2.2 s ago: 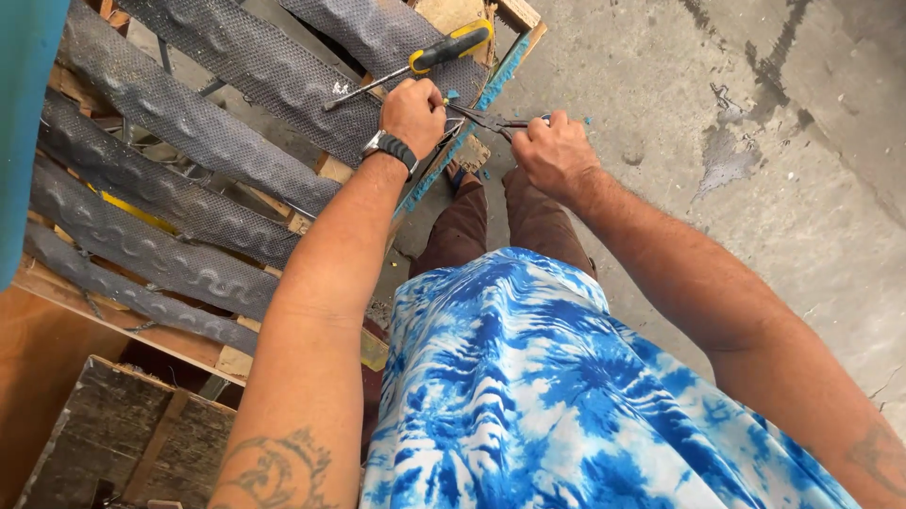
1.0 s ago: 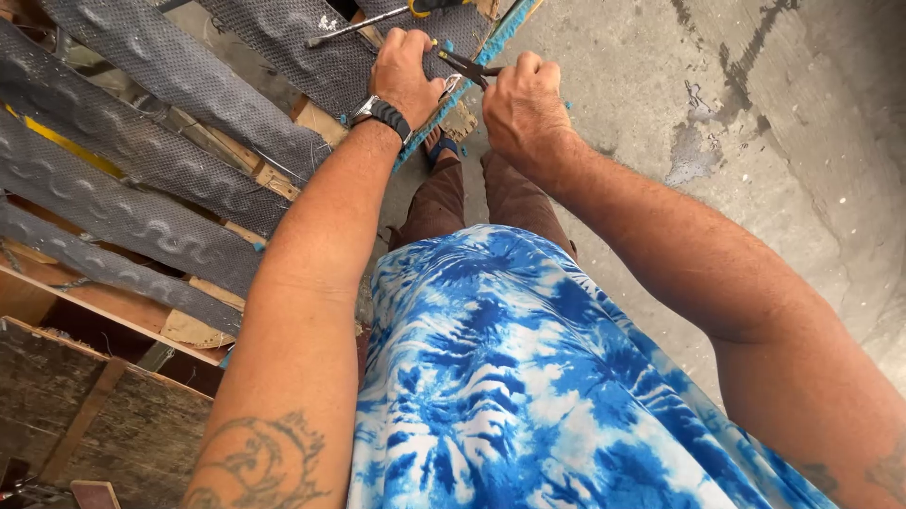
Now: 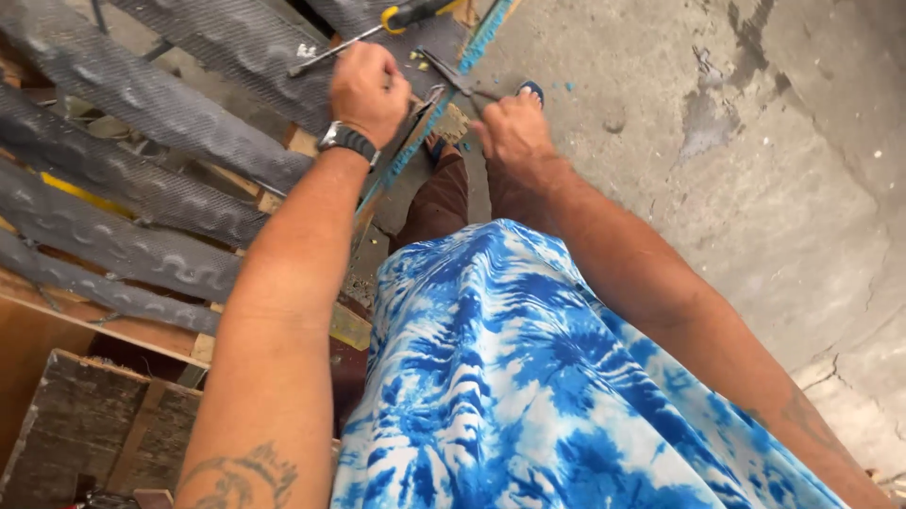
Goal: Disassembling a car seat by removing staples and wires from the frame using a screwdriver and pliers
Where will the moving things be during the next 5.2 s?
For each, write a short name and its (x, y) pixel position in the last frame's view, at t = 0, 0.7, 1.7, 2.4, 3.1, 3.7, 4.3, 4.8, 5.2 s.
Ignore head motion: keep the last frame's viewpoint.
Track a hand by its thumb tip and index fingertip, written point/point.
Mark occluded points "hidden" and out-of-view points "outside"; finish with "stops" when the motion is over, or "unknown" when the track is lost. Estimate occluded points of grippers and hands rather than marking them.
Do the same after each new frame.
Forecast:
long-nose pliers with dark handles: (464, 91) (509, 110) (508, 76) (407, 36) stops
yellow and black screwdriver: (386, 24) (394, 82) (371, 36) (378, 24) stops
left hand: (393, 75)/(390, 74) (397, 95)/(388, 92) (390, 43)/(373, 61) (405, 71)/(353, 36) (413, 67)/(362, 36) (415, 66)/(362, 30) (414, 66)/(364, 32) stops
right hand: (469, 125)/(495, 125) (516, 140)/(542, 144) (522, 113)/(533, 126) (488, 52)/(485, 74) (468, 71)/(490, 90) (467, 71)/(475, 61) (466, 75)/(477, 90) (465, 85)/(475, 103) (463, 75)/(467, 67)

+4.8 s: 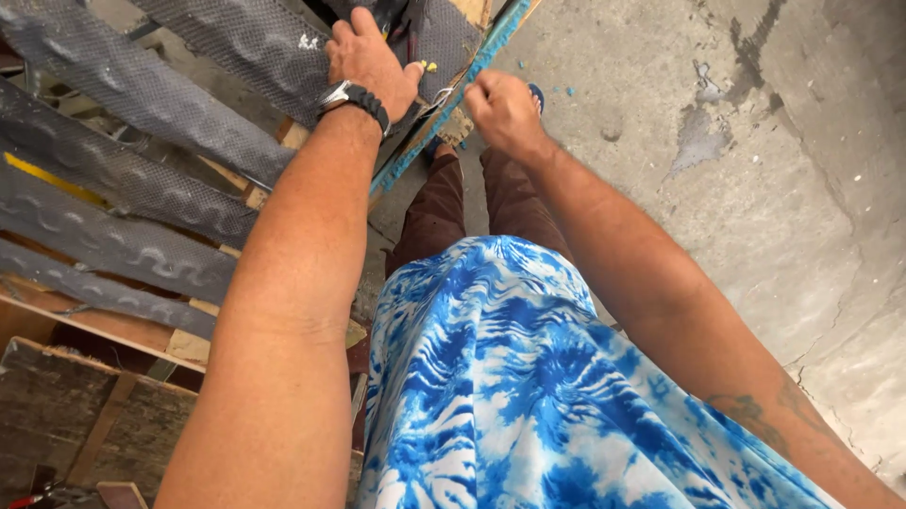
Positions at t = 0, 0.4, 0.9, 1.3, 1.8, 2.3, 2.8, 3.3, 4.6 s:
left hand: (419, 65)/(366, 25) (417, 68)/(364, 26) (416, 64)/(363, 24) (418, 64)/(363, 16) (417, 67)/(363, 21) (417, 66)/(363, 19) (422, 63)/(364, 14) (423, 64)/(362, 14) (415, 64)/(354, 8)
right hand: (471, 86)/(480, 106) (469, 75)/(475, 67) (497, 87)/(498, 97) (488, 74)/(490, 86) (511, 51)/(514, 75) outside/(533, 28) (476, 60)/(485, 87) (444, 116)/(469, 138) (479, 96)/(474, 102)

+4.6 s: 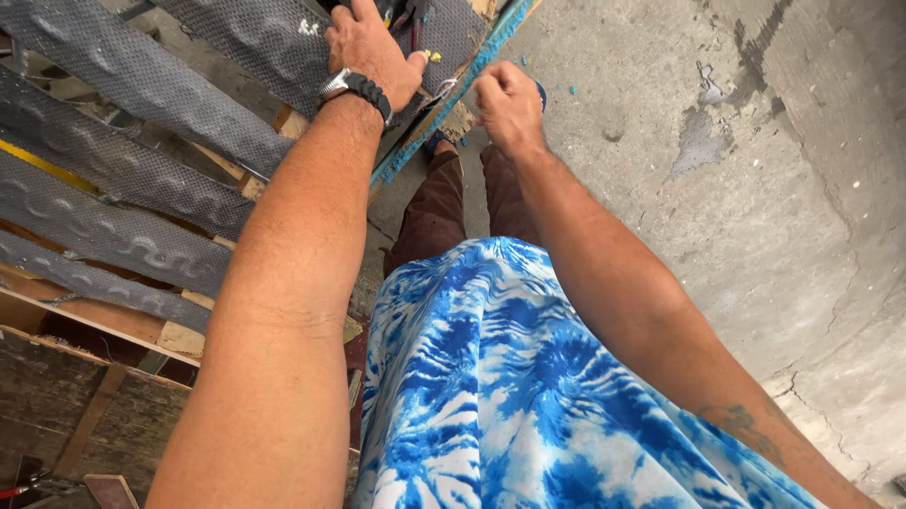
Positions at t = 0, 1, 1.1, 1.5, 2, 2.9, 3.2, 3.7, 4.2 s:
long-nose pliers with dark handles: (419, 20) (419, 20) (419, 20) (419, 20) (419, 20) (463, 24) (454, 9) (431, 28) (431, 28)
left hand: (420, 51)/outside (426, 53)/outside (426, 53)/outside (425, 53)/(372, 16) (400, 47)/(379, 48) (402, 146)/(405, 137) (354, 192)/(353, 175) (335, 232)/(339, 216) (342, 217)/(344, 214)
right hand: (485, 84)/(480, 90) (482, 59)/(484, 63) (476, 63)/(491, 72) (477, 54)/(488, 57) (454, 15)/outside (470, 39)/(468, 17) (504, 16)/(503, 0) (438, 73)/(480, 16) (435, 81)/(472, 7)

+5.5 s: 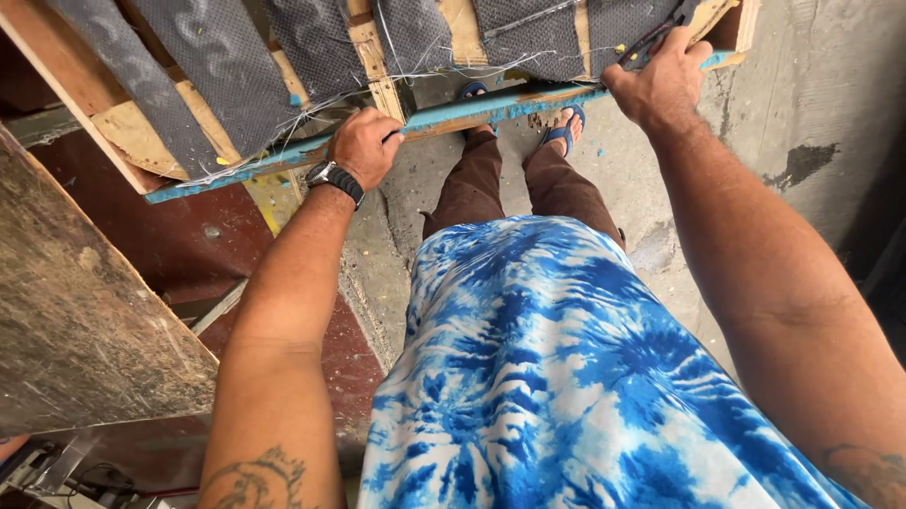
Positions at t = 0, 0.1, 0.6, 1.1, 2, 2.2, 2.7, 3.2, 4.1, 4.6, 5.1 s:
long-nose pliers with dark handles: (671, 24) (671, 24) (671, 24) (658, 38) (694, 65) (655, 101) (600, 143) (570, 139) (560, 162) (568, 153) (559, 156)
left hand: (400, 135)/(401, 128) (401, 131)/(400, 130) (396, 121)/(398, 130) (384, 126)/(386, 132) (511, 113)/(517, 114) (516, 111)/(519, 112) (467, 94)/(460, 94) (483, 129)/(481, 114) (500, 131)/(496, 117) (510, 141)/(486, 118) (511, 145)/(486, 112)
right hand: (610, 68)/(662, 50) (609, 69)/(666, 42) (610, 70)/(665, 45) (612, 68)/(660, 47) (666, 109)/(664, 112) (641, 141)/(646, 143) (587, 175)/(604, 185) (561, 179)/(587, 150) (548, 191)/(563, 193) (554, 182)/(572, 180) (552, 186)/(573, 192)

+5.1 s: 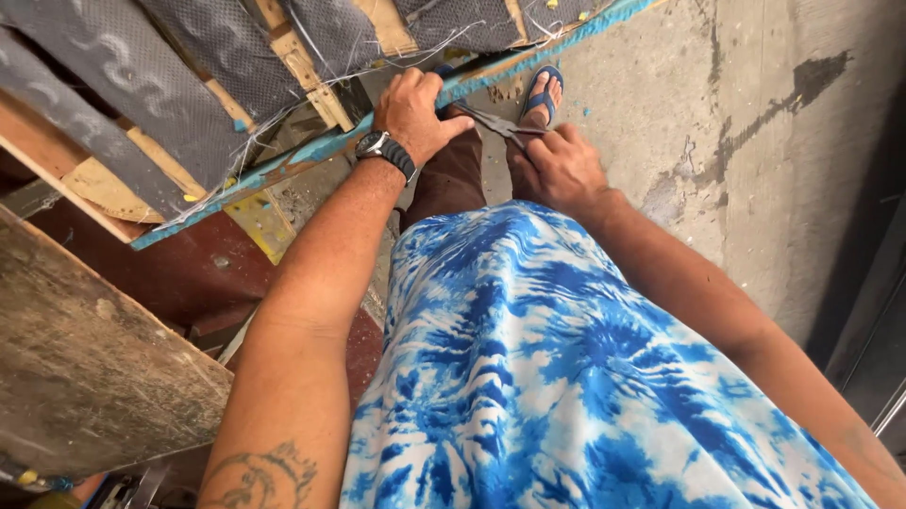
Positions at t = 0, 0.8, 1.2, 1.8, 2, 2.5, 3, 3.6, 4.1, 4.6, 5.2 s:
long-nose pliers with dark handles: (503, 127) (624, 80) (614, 75) (629, 79) (624, 69) (610, 108) (630, 75) (611, 83) (622, 71) (607, 83) (631, 135)
left hand: (470, 123)/(437, 93) (466, 110)/(444, 88) (461, 105)/(444, 89) (492, 108)/(482, 89) (518, 102)/(502, 81) (510, 105)/(494, 81) (509, 108)/(495, 91) (509, 112)/(495, 88) (510, 109)/(497, 87) (512, 107)/(498, 87) (570, 42)/(581, 37)
right hand: (515, 158)/(539, 160) (611, 118)/(630, 132) (608, 118)/(633, 126) (620, 121)/(643, 133) (616, 114)/(642, 117) (618, 118)/(609, 138) (617, 115)/(635, 128) (594, 128)/(613, 133) (609, 121)/(632, 114) (610, 118)/(617, 134) (626, 170)/(639, 182)

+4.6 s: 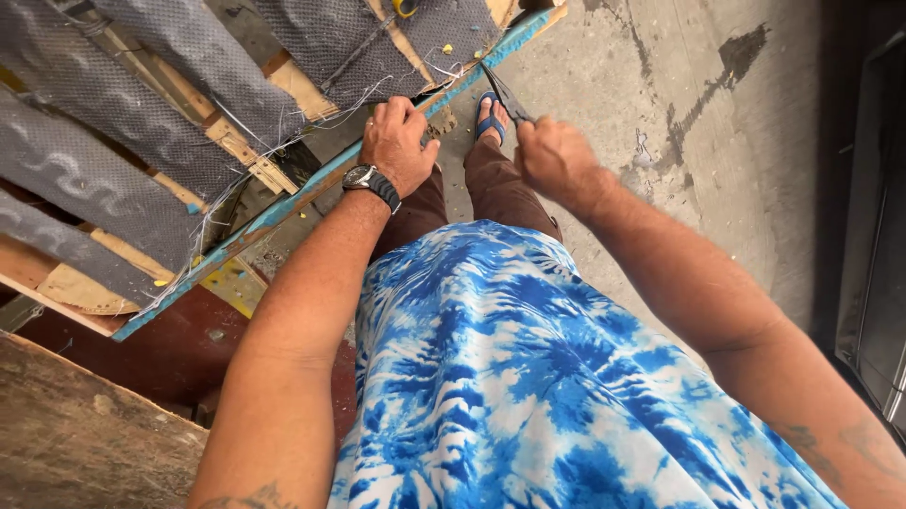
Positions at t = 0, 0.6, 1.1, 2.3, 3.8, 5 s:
long-nose pliers with dark handles: (511, 109) (548, 149) (573, 80) (617, 124) (471, 167) (426, 185)
left hand: (437, 144)/(420, 129) (472, 80)/(481, 73) (486, 66)/(485, 63) (487, 65)/(495, 71) (287, 211)/(305, 215) (280, 193)/(288, 193)
right hand: (521, 139)/(533, 151) (551, 181)/(567, 189) (575, 127)/(594, 133) (625, 149)/(643, 151) (480, 200)/(505, 192) (444, 219)/(468, 205)

